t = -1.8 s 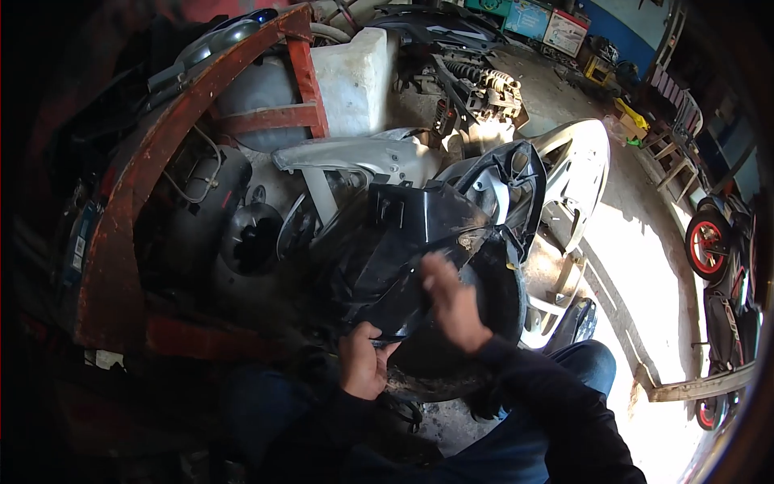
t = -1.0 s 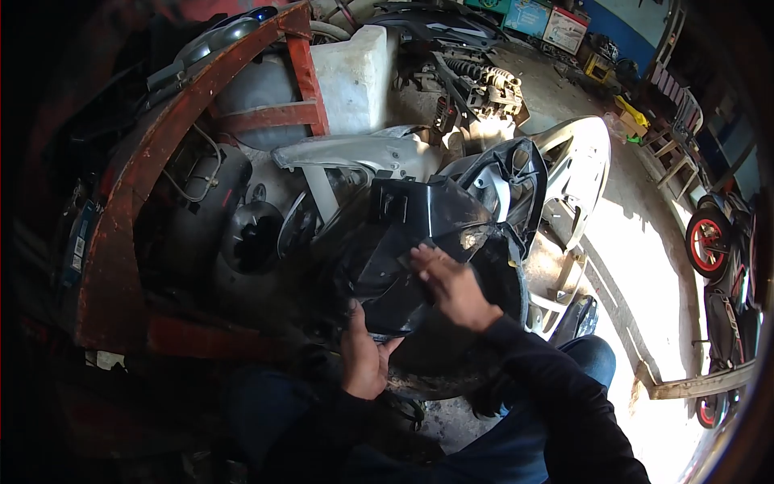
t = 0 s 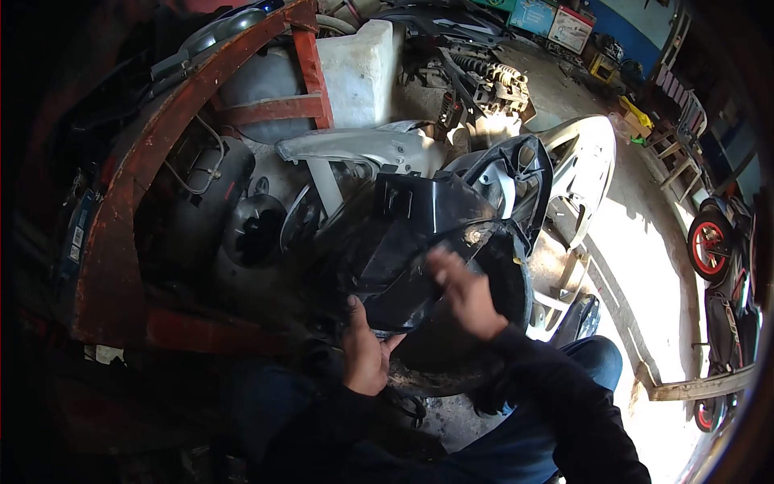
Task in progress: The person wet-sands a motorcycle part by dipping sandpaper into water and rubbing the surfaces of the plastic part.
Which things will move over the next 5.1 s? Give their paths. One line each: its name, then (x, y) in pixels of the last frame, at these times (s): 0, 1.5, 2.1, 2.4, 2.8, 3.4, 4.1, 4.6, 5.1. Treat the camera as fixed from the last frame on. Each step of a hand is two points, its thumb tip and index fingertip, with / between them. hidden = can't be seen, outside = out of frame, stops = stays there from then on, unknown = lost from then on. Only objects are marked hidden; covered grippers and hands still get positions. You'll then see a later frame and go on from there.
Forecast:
dark piece of sandpaper: (434, 255) (460, 245) (395, 290) (387, 307) (444, 242) (465, 234) (426, 289) (440, 274) (466, 250)
left hand: (349, 296)/(379, 297) (380, 321)/(385, 311) (369, 310)/(382, 306) (347, 299)/(378, 302) (355, 297)/(380, 301) (381, 320)/(388, 311) (373, 324)/(376, 316) stops
right hand: (444, 276)/(434, 262) (456, 268)/(455, 251) (407, 313)/(397, 298) (407, 313)/(395, 299) (453, 255)/(446, 239) (469, 245)/(468, 233) (443, 297)/(440, 277) (443, 293)/(441, 272) (462, 268)/(463, 253)

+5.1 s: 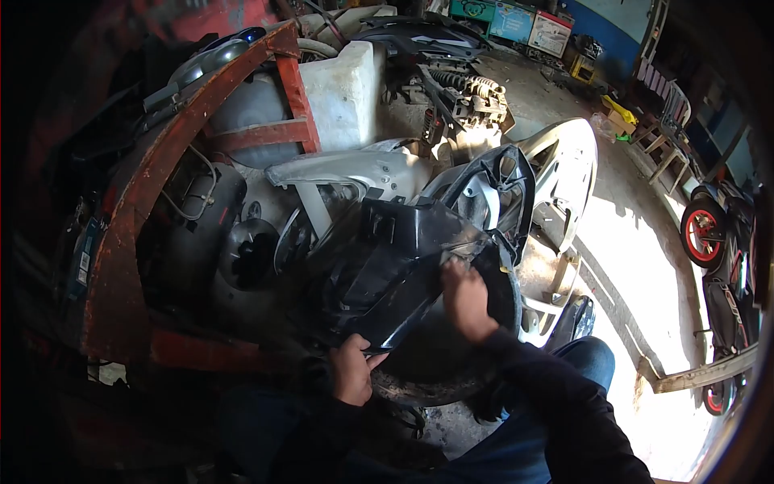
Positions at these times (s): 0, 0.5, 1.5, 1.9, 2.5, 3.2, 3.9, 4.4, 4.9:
black plastic motorcycle fender: (387, 267) (387, 269) (383, 265) (389, 269) (388, 263) (386, 266) (379, 271) (379, 270) (372, 272)
dark piece of sandpaper: (450, 263) (441, 262) (424, 277) (410, 285) (415, 269) (381, 312) hidden hidden (436, 299)
left hand: (366, 339)/(369, 332) (363, 341)/(369, 335) (362, 337)/(369, 329) (367, 340)/(374, 331) (341, 311)/(364, 316) (343, 321)/(361, 321) (347, 325)/(353, 323) (348, 323)/(358, 322) (357, 331)/(362, 322)
right hand: (447, 280)/(447, 266) (443, 282)/(442, 267) (432, 296)/(428, 273) (422, 307)/(413, 282) (423, 287)/(417, 269) (397, 340)/(384, 319) (421, 322)/(402, 280) (413, 335)/(387, 296) (437, 283)/(423, 267)

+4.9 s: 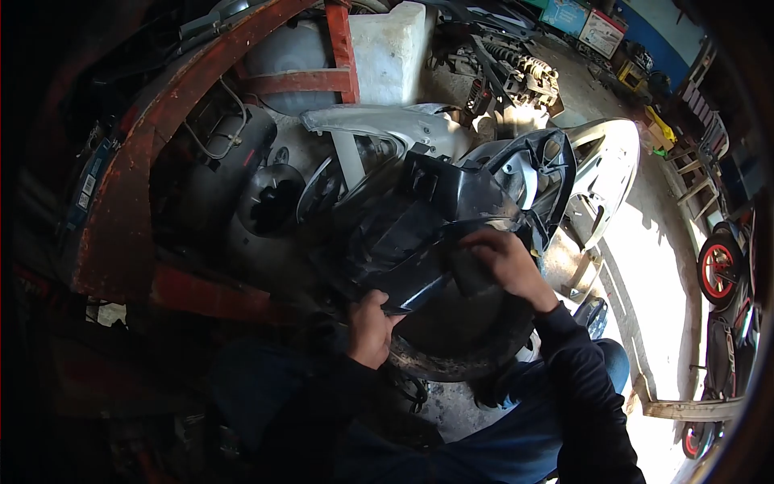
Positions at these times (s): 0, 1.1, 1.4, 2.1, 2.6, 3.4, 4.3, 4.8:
black plastic motorcycle fender: (408, 230) (417, 237) (416, 232) (419, 231) (421, 229) (420, 208) (426, 204) (428, 209)
dark piece of sandpaper: (472, 269) (463, 267) (464, 264) (451, 292) (440, 298) hidden hidden (464, 299)
left hand: (382, 290)/(388, 282) (417, 320)/(416, 307) (410, 318)/(410, 301) (403, 320)/(407, 310) (404, 316)/(405, 302) (386, 299)/(388, 279) (392, 294)/(391, 272) (390, 293)/(394, 273)
right hand: (476, 252)/(464, 232) (460, 247)/(478, 258) (463, 250)/(483, 257) (446, 271)/(469, 276) (431, 280)/(457, 287) (461, 308)/(451, 238) (479, 292)/(471, 221) (466, 298)/(455, 235)

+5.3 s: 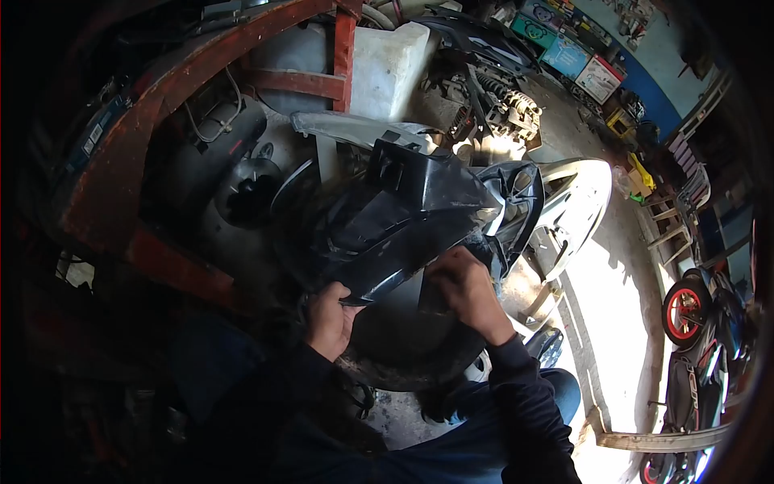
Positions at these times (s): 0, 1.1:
dark piece of sandpaper: (435, 292) (450, 276)
right hand: (437, 280)/(432, 273) (459, 273)/(459, 278)

